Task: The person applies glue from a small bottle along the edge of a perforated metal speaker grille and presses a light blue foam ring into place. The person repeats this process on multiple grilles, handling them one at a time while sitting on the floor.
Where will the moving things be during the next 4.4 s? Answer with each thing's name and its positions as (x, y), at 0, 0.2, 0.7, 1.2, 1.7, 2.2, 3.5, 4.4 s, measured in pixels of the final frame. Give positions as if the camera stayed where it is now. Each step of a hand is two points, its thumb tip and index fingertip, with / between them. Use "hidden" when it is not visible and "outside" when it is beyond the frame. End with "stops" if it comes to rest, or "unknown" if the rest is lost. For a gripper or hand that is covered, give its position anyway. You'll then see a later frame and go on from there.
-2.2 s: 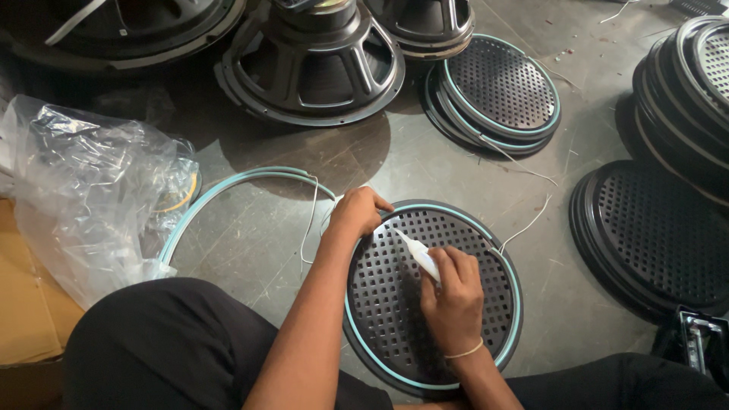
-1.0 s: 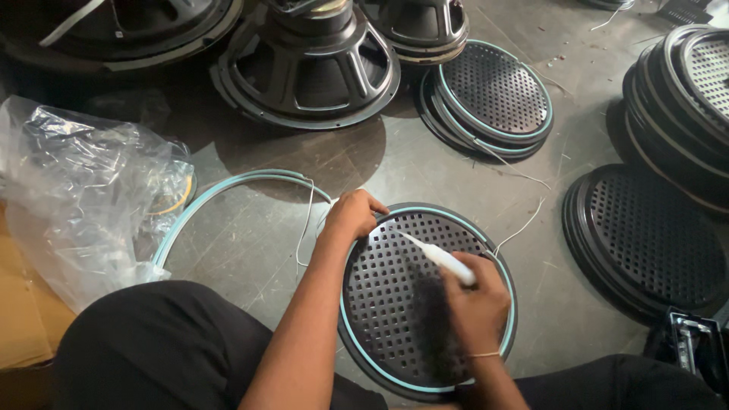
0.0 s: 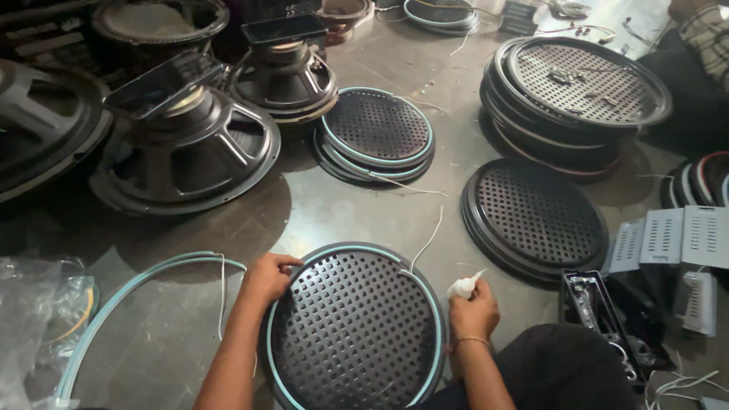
small white glue bottle: (464, 288) (465, 285) (462, 287) (461, 287) (463, 289) (463, 288) (483, 291) (479, 294)
left hand: (291, 276)/(299, 263) (288, 275)/(300, 261) (286, 275)/(298, 261) (286, 277)/(299, 262) (287, 277)/(299, 264) (287, 274)/(298, 264) (283, 248)/(271, 270) (292, 263)/(292, 257)
right hand: (457, 288)/(467, 280) (455, 290)/(468, 280) (451, 292)/(466, 281) (450, 294)/(467, 286) (454, 296)/(469, 288) (453, 292)/(469, 285) (435, 299)/(450, 314) (468, 299)/(475, 315)

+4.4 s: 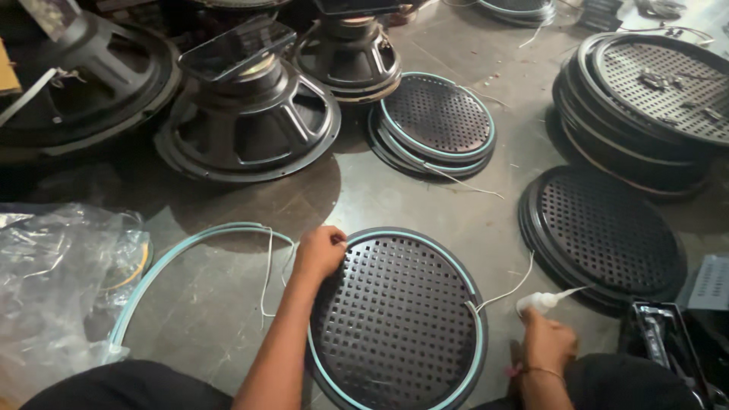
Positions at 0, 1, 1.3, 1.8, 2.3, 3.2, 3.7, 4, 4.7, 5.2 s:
small white glue bottle: (538, 304) (421, 283) (411, 284) (400, 274) (394, 269) (389, 270) (390, 270) (377, 277) (362, 287) (360, 288)
left hand: (343, 241)/(343, 235) (341, 249)/(349, 244) (342, 248)/(351, 240) (341, 250)/(351, 241) (344, 252)/(356, 238) stops
right hand: (524, 308)/(529, 325) (418, 292)/(432, 284) (412, 291)/(423, 279) (408, 288)/(411, 272) (411, 288)/(405, 266) (406, 288)/(396, 267) (408, 290)/(397, 267) (399, 295)/(386, 274) (390, 310)/(372, 284) (386, 305)/(370, 284)

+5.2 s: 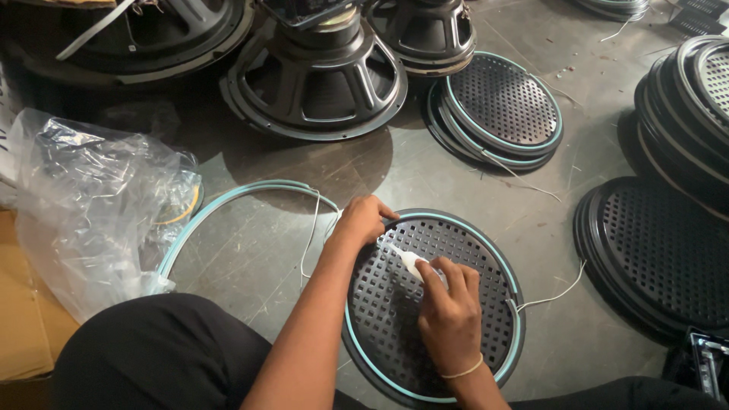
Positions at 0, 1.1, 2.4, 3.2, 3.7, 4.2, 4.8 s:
small white glue bottle: (413, 263) (435, 256) (574, 314) stops
black perforated speaker grille with light blue ring: (433, 306) (434, 306) (431, 307) (423, 295) (415, 293) (424, 297) (424, 313)
left hand: (376, 225)/(399, 213) (376, 223)/(398, 214) (378, 230)/(395, 216) (367, 203)/(370, 202) (372, 199)/(371, 198) (364, 209)/(368, 203) (379, 221)/(392, 218)
right hand: (431, 285)/(421, 262) (447, 279)/(444, 253) (558, 318)/(583, 319) (516, 319)/(514, 338) (512, 323)/(512, 344) (490, 292)/(520, 284) (510, 302)/(524, 308)

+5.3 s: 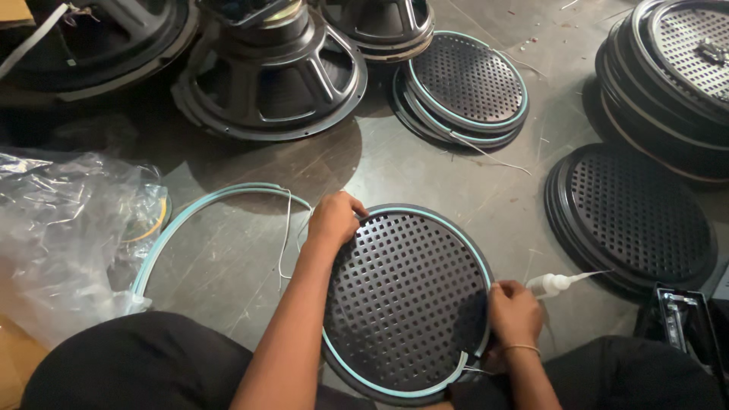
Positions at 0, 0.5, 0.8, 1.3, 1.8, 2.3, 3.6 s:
small white glue bottle: (549, 285) (554, 286) (554, 285) (552, 277) (527, 267) (435, 262) (432, 255)
right hand: (497, 284)/(502, 284) (530, 288)/(574, 293) (536, 284)/(552, 281) (533, 276)/(548, 271) (510, 269)/(536, 268) (434, 267)/(444, 255) (435, 262)/(446, 248)

